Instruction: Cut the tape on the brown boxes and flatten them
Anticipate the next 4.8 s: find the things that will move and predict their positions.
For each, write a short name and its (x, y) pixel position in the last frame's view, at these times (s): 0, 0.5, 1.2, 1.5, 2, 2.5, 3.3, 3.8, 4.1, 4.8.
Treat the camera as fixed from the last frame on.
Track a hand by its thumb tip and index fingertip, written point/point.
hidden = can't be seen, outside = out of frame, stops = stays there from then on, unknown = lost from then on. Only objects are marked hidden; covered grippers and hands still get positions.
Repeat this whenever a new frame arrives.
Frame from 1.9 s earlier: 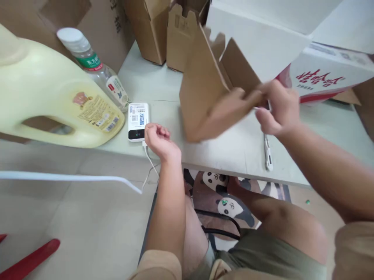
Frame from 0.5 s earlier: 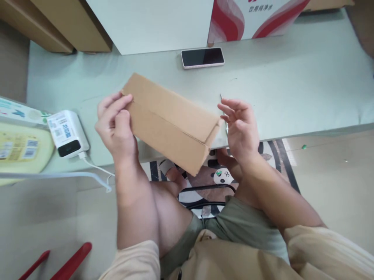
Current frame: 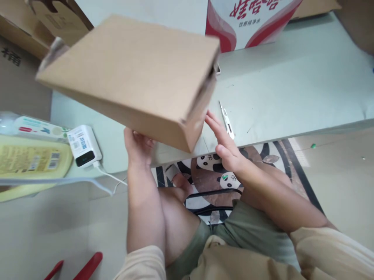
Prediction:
brown cardboard box: (137, 82) (191, 93) (174, 112) (175, 112) (177, 115) (178, 115) (178, 114) (180, 114) (181, 114) (182, 111)
white utility knife: (227, 121) (227, 121) (227, 121) (227, 121) (227, 121) (230, 123) (250, 164) (232, 176) (231, 172) (237, 176)
left hand: (128, 116)/(143, 121) (161, 118)/(181, 131) (178, 142)/(181, 125) (169, 140)/(180, 129) (167, 140)/(178, 127) (168, 141)/(180, 126) (174, 143)/(183, 124) (175, 142)/(185, 123) stops
right hand: (214, 151)/(199, 118) (224, 143)/(214, 114) (204, 151)/(192, 134) (202, 150)/(192, 134) (224, 128)/(228, 110) (229, 123)/(218, 117) (211, 167)/(214, 155) (215, 164)/(213, 172) (214, 160)/(215, 170) (220, 163)/(221, 174)

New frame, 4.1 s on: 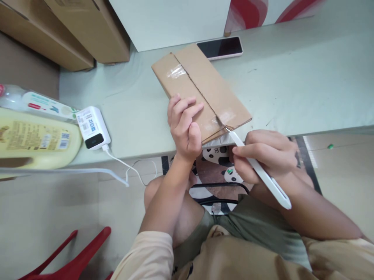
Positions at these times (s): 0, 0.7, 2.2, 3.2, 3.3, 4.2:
brown cardboard box: (200, 95) (202, 92) (204, 93) (183, 94) (185, 89) (218, 81)
white utility knife: (257, 165) hidden (289, 117) (257, 99) (277, 78) (277, 78)
left hand: (193, 125)/(202, 107) (194, 126)/(204, 108) (193, 128)/(194, 110) (157, 114)/(160, 110) (143, 109)/(159, 106) (166, 112)/(170, 110)
right hand: (236, 151)/(238, 162) (242, 154)/(245, 167) (258, 116)/(258, 107) (233, 124)/(225, 116) (239, 118)/(236, 112) (229, 114)/(232, 100)

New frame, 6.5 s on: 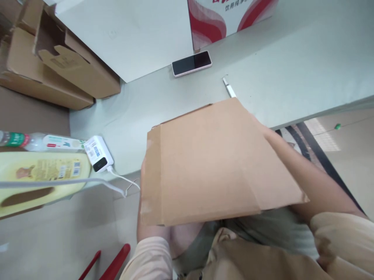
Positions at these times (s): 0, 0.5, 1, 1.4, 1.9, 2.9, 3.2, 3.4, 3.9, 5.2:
brown cardboard box: (210, 163) (187, 125) (194, 115) (200, 107) (198, 107) (160, 113) (171, 106) (197, 101) (206, 107) hidden
right hand: (222, 121)/(231, 119) (241, 92)/(231, 94) (228, 98)/(219, 101) (227, 106)/(225, 106) (224, 110)/(226, 105) (190, 143)/(184, 124) (215, 115)/(208, 95) (235, 95)/(228, 86) (233, 111)/(232, 111) unknown

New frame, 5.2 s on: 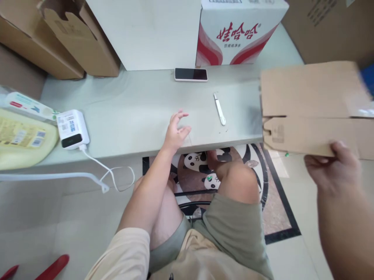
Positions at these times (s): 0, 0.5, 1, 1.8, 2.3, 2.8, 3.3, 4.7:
brown cardboard box: hidden (296, 35) (275, 51) stops
brown cardboard box: (85, 40) (85, 40) (85, 40) (85, 40) (77, 46) (165, 124) (174, 118) (192, 89)
left hand: (192, 127)/(188, 116) (194, 117)/(195, 115) (184, 122)/(182, 122) (133, 112)/(130, 113) (110, 117)/(103, 117) (99, 127)/(117, 106) (140, 114)/(135, 104) (168, 115)/(175, 123)

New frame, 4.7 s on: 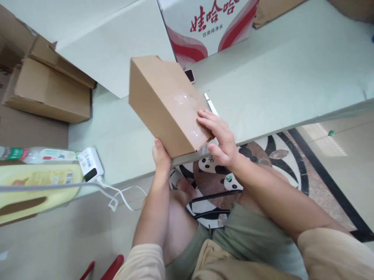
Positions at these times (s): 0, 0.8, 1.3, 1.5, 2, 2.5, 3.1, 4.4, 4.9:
brown cardboard box: (169, 105) (168, 119) (168, 119) (167, 120) (164, 122) (165, 120) (166, 121) (166, 124) (162, 119)
white utility knife: (210, 104) (210, 104) (208, 117) (204, 107) (210, 166) (188, 190) (189, 188) (232, 182) (202, 132)
left hand: (154, 138)/(169, 139) (159, 154)/(161, 136) (160, 153)/(162, 136) (159, 153)/(161, 136) (160, 154)/(162, 136) (161, 154)/(163, 136) (162, 154)/(164, 136) (159, 154)/(160, 137) (153, 154)/(154, 137)
right hand: (208, 146)/(194, 119) (199, 136)/(191, 126) (215, 126)/(213, 124) (210, 117)/(206, 112) (196, 173)/(200, 172) (172, 194)/(182, 188) (170, 188)/(181, 186) (198, 188)/(207, 175) (187, 152)/(187, 128)

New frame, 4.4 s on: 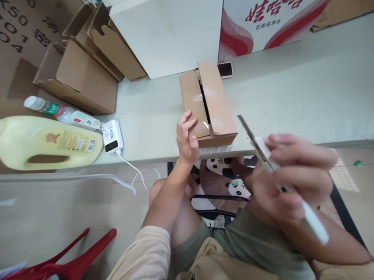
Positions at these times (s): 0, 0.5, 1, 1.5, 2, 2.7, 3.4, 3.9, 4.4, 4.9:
brown cardboard box: (207, 107) (202, 103) (203, 102) (203, 100) (202, 98) (197, 102) (206, 94) (202, 95) stops
white utility knife: (283, 179) (245, 123) (235, 129) (226, 125) (245, 118) (230, 122) (239, 123) (236, 124) (226, 121) (222, 120)
left hand: (193, 138)/(196, 121) (185, 136)/(187, 119) (184, 134)/(185, 115) (183, 134)/(185, 118) (184, 133)/(189, 121) (166, 118)/(170, 115) (185, 127)/(189, 128) (181, 125)/(182, 112) (197, 140)/(193, 113) (197, 133)/(195, 120)
right hand: (245, 177)/(245, 168) (224, 140)/(234, 115) (217, 146)/(224, 127) (216, 143)/(215, 135) (226, 134)/(236, 111) (215, 138)/(221, 116) (224, 139)/(232, 116) (223, 139)/(229, 118) (212, 142)/(216, 124) (210, 141)/(211, 124)

